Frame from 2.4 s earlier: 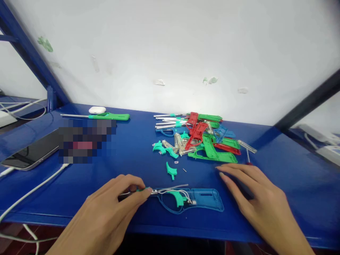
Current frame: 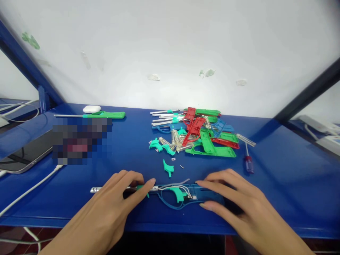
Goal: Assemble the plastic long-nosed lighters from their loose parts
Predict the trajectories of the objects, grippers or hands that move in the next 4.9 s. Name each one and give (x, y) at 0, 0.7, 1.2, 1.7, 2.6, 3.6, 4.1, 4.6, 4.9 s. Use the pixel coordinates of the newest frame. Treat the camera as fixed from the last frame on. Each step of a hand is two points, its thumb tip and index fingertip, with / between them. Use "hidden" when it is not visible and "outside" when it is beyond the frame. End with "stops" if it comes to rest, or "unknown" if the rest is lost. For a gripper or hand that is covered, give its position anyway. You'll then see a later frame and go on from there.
blue lighter cover half: (220, 127) (220, 127) (220, 127) (220, 127) (220, 127) (219, 127) (250, 140) (213, 158) (210, 167)
left hand: (116, 197)/(155, 181) (112, 205)/(152, 184) (117, 202)/(154, 184) (117, 203)/(155, 183) (130, 196)/(154, 186) (141, 196)/(154, 179) (143, 197)/(156, 175) stops
right hand: (204, 204)/(195, 185) (205, 203)/(195, 185) (192, 191)/(177, 181) (204, 191)/(184, 191) (217, 199)/(187, 190) (229, 135)/(215, 123) (249, 143)/(221, 131) (210, 157)/(196, 153) (200, 155)/(193, 150)

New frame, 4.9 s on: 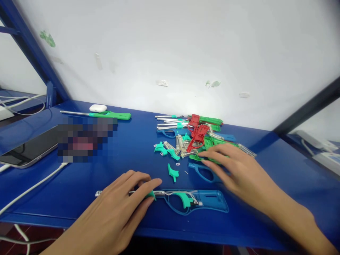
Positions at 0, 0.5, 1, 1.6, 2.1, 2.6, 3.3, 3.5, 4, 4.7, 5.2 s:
blue lighter cover half: (216, 174) (242, 184) stops
clear lighter fuel tank: hidden (183, 151) (186, 148) (192, 157) (191, 158) (190, 158) (190, 153) (199, 149) (212, 159) (194, 141) (194, 153)
small metal valve lever: (178, 164) (178, 164) (178, 164) (177, 164) (175, 160) (171, 157) (170, 156) (176, 150) (192, 150) (175, 135) (174, 141)
left hand: (150, 202)/(162, 177) (150, 202)/(161, 177) (150, 200)/(161, 175) (148, 202)/(160, 176) (149, 201)/(161, 175) (148, 200)/(162, 174) (145, 195)/(158, 174) (154, 178)/(161, 161) (169, 159)/(188, 153) (178, 130)/(174, 140) (174, 133)/(167, 151)
right hand: (206, 162)/(198, 157) (193, 154)/(185, 152) (185, 148)/(184, 149) (178, 163)/(178, 162) (177, 163)/(174, 158) (178, 160)/(172, 154) (170, 155)/(173, 160) (176, 146)/(179, 158) (197, 147)/(188, 163) (189, 144)/(170, 129) (178, 150)/(165, 134)

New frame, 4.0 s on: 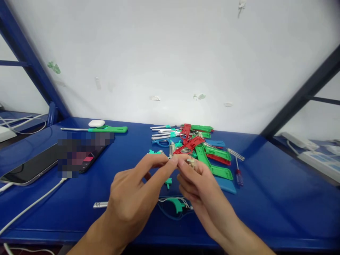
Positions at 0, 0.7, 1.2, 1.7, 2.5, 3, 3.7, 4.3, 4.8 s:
clear lighter fuel tank: (192, 164) (177, 150) (176, 160) (176, 161) (167, 164) (165, 164) (214, 167) (207, 199) (205, 194)
small metal valve lever: (176, 158) (158, 147) (160, 151) (161, 151) (158, 155) (157, 156) hidden hidden hidden
left hand: (159, 166)/(174, 161) (159, 144)/(158, 151) (158, 145)/(157, 160) (163, 144)/(159, 161) (158, 155)/(157, 178) (159, 156)/(155, 181) (176, 182)/(179, 192) (184, 187)/(185, 195) (185, 189)/(192, 192)
right hand: (179, 156)/(175, 169) (171, 153)/(158, 141) (164, 159)/(153, 146) (170, 155)/(158, 143) (169, 161)/(151, 149) (171, 164)/(153, 148) (205, 168)/(205, 166) (202, 200)/(196, 196) (200, 195)/(195, 191)

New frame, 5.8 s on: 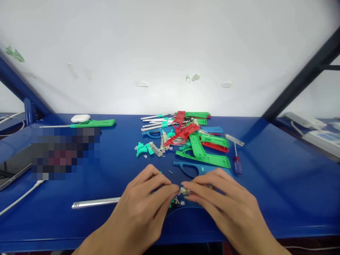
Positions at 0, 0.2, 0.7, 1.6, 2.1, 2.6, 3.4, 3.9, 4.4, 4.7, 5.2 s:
left hand: (171, 191)/(182, 196) (172, 189)/(183, 193) (172, 190)/(181, 196) (168, 189)/(182, 187) (145, 202)/(160, 194) (147, 203)/(158, 196) (147, 202)/(158, 197) (146, 203)/(158, 198) (146, 203)/(158, 198) (145, 202)/(158, 197) (144, 204)/(160, 189)
right hand: (193, 192)/(183, 185) (194, 192)/(183, 187) (196, 193)/(184, 184) (193, 191)/(187, 183) (193, 195)/(184, 190) (196, 196)/(183, 190) (198, 196)/(183, 191) (203, 200)/(183, 188) (204, 203)/(181, 197) (212, 207)/(181, 199) (209, 205)/(181, 196)

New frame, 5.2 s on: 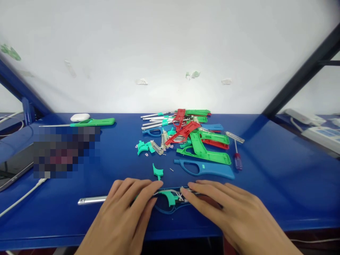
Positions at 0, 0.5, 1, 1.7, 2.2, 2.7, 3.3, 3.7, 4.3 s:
blue lighter cover half: (205, 169) (205, 169) (205, 169) (204, 172) (177, 198) (175, 193) stops
left hand: (146, 200)/(162, 186) (143, 206)/(171, 191) (147, 200)/(172, 192) (130, 186)/(148, 178) (130, 195)/(146, 177) (131, 199)/(144, 191) (120, 200)/(145, 194) (106, 208)/(143, 196) (106, 210)/(145, 194)
right hand: (211, 200)/(182, 193) (212, 207)/(182, 195) (217, 201)/(183, 194) (213, 179)/(206, 170) (202, 206)/(189, 194) (196, 202)/(183, 193) (196, 203)/(182, 190) (197, 203)/(181, 190) (202, 207)/(185, 191)

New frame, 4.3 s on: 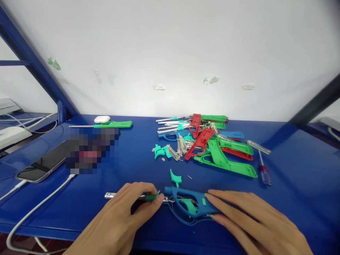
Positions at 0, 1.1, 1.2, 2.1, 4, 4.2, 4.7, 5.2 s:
blue lighter cover half: (201, 202) (200, 208) (199, 208) (202, 205) (209, 196) (214, 189) (224, 177) (224, 177)
left hand: (128, 211)/(166, 200) (134, 202)/(168, 196) (133, 203)/(168, 196) (140, 202)/(167, 194) (129, 214)/(173, 195) (136, 209)/(171, 192) (166, 205)/(185, 196) (156, 207)/(190, 196)
right hand: (230, 222)/(208, 202) (223, 223)/(205, 210) (225, 221)/(206, 208) (218, 217)/(204, 201) (229, 209)/(211, 184) (234, 207)/(217, 180) (228, 211)/(220, 208) (220, 209)/(210, 205)

